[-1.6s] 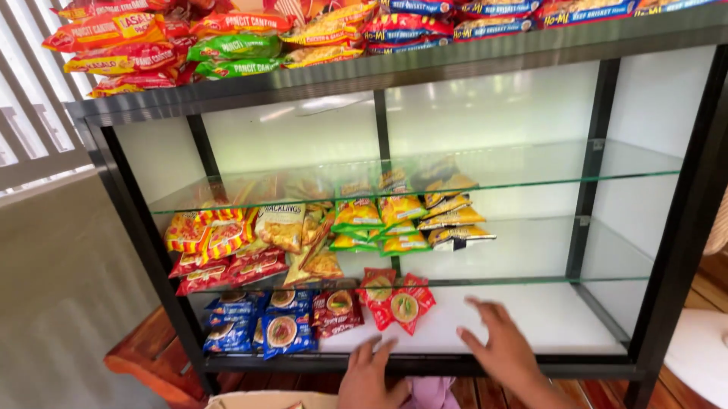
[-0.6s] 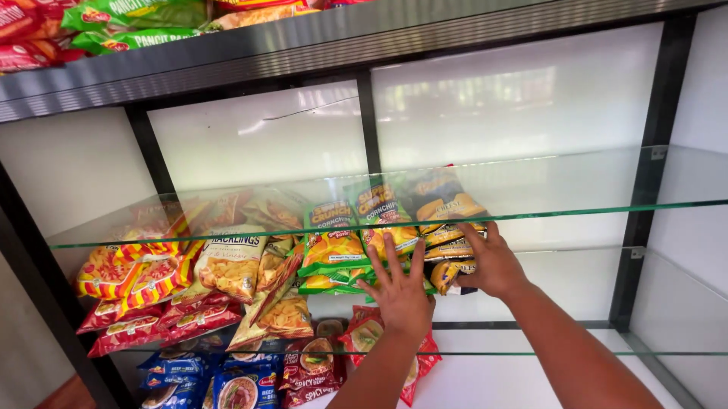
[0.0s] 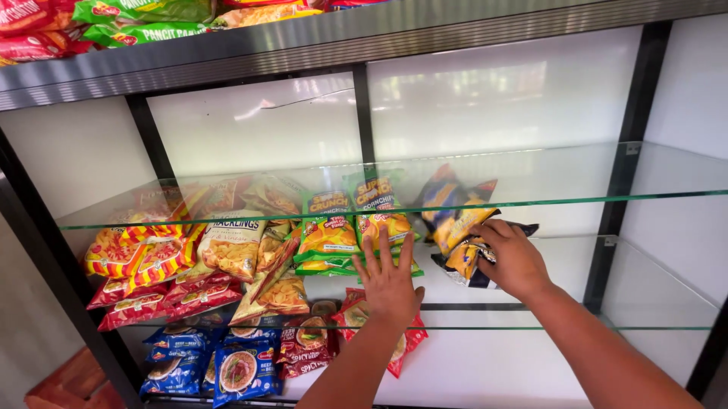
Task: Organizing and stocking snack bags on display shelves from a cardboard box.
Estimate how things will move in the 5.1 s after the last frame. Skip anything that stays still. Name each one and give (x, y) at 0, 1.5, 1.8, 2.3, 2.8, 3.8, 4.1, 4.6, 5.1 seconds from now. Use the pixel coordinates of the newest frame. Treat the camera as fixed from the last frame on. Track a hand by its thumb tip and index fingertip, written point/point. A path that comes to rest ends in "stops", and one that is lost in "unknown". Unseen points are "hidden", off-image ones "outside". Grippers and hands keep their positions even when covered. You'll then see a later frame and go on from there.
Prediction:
bunch of dark blue and yellow Piattos bags: (466, 227) (495, 325) (461, 386) outside outside outside stops
bunch of green Super Crunch corn chip bags: (355, 233) (355, 233) (355, 233) (355, 233) (355, 233) (355, 233) (355, 233) (373, 263) (383, 235)
left hand: (419, 292)/(409, 232) (418, 316)/(453, 311) (370, 395)/(412, 373) outside outside outside outside (349, 296)/(306, 261) (351, 250)/(329, 235)
right hand: (481, 263)/(472, 228) (524, 403)/(506, 371) outside outside outside outside outside/(396, 403) (408, 299)/(447, 248) (422, 246)/(420, 239)

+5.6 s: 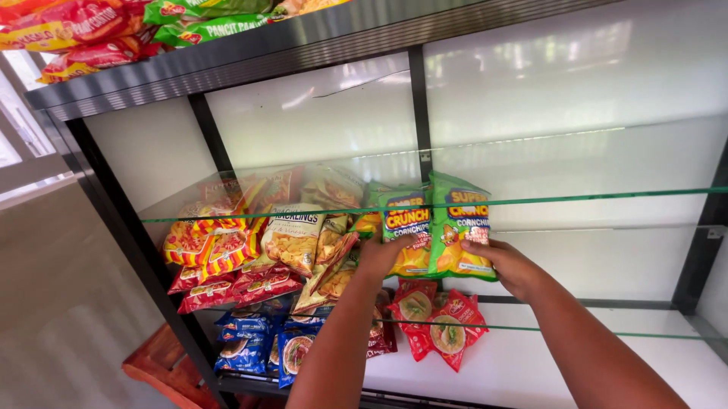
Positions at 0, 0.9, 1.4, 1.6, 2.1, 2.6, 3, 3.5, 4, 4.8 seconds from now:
bunch of green Super Crunch corn chip bags: (433, 232) (453, 241) (467, 261) (472, 278) outside outside outside outside hidden hidden
bunch of beige Cracklings bags: (330, 261) (330, 261) (330, 261) (330, 261) (330, 261) (330, 261) (330, 261) (330, 261) (330, 261) (376, 266)
left hand: (412, 238)/(398, 229) (436, 260)/(408, 230) (446, 286)/(429, 259) (444, 307)/(430, 278) outside outside outside outside (306, 346)/(289, 303) (337, 272)/(355, 241)
right hand: (465, 244)/(461, 245) (480, 253)/(481, 243) (499, 286)/(489, 275) (507, 307)/(496, 294) outside outside outside outside (348, 329)/(377, 259) (410, 291)/(414, 249)

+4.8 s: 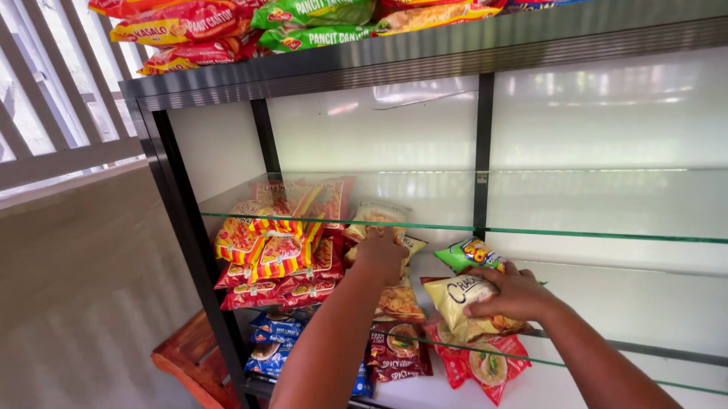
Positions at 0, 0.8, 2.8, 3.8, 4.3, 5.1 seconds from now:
bunch of beige Cracklings bags: (427, 284) (421, 327) hidden hidden hidden outside
bunch of red and yellow Oishi cracker bags: (288, 244) (288, 244) (288, 244) (307, 227) (309, 212) (314, 285)
left hand: (390, 286)/(408, 257) (408, 358)/(409, 352) outside (299, 276)/(282, 205) (298, 258)/(298, 216) (281, 366)/(264, 312)
right hand: (468, 315)/(470, 270) (484, 348)/(498, 348) outside (358, 262)/(351, 205) (365, 235)/(346, 215) (380, 326)/(362, 304)

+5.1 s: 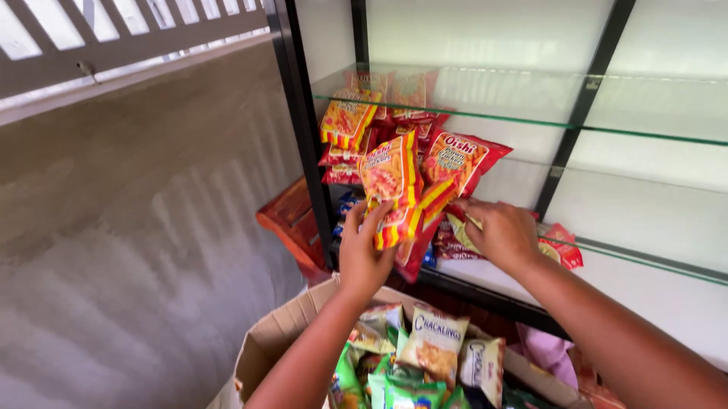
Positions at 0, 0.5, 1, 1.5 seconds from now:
bunch of red and yellow Oishi cracker bags: (421, 187) (386, 344) (370, 395) (372, 369)
left hand: (394, 244)/(386, 204) outside/(342, 373) outside (367, 355)/(366, 322)
right hand: (469, 226)/(455, 207) (444, 385)/(427, 356) outside (404, 336)/(400, 303)

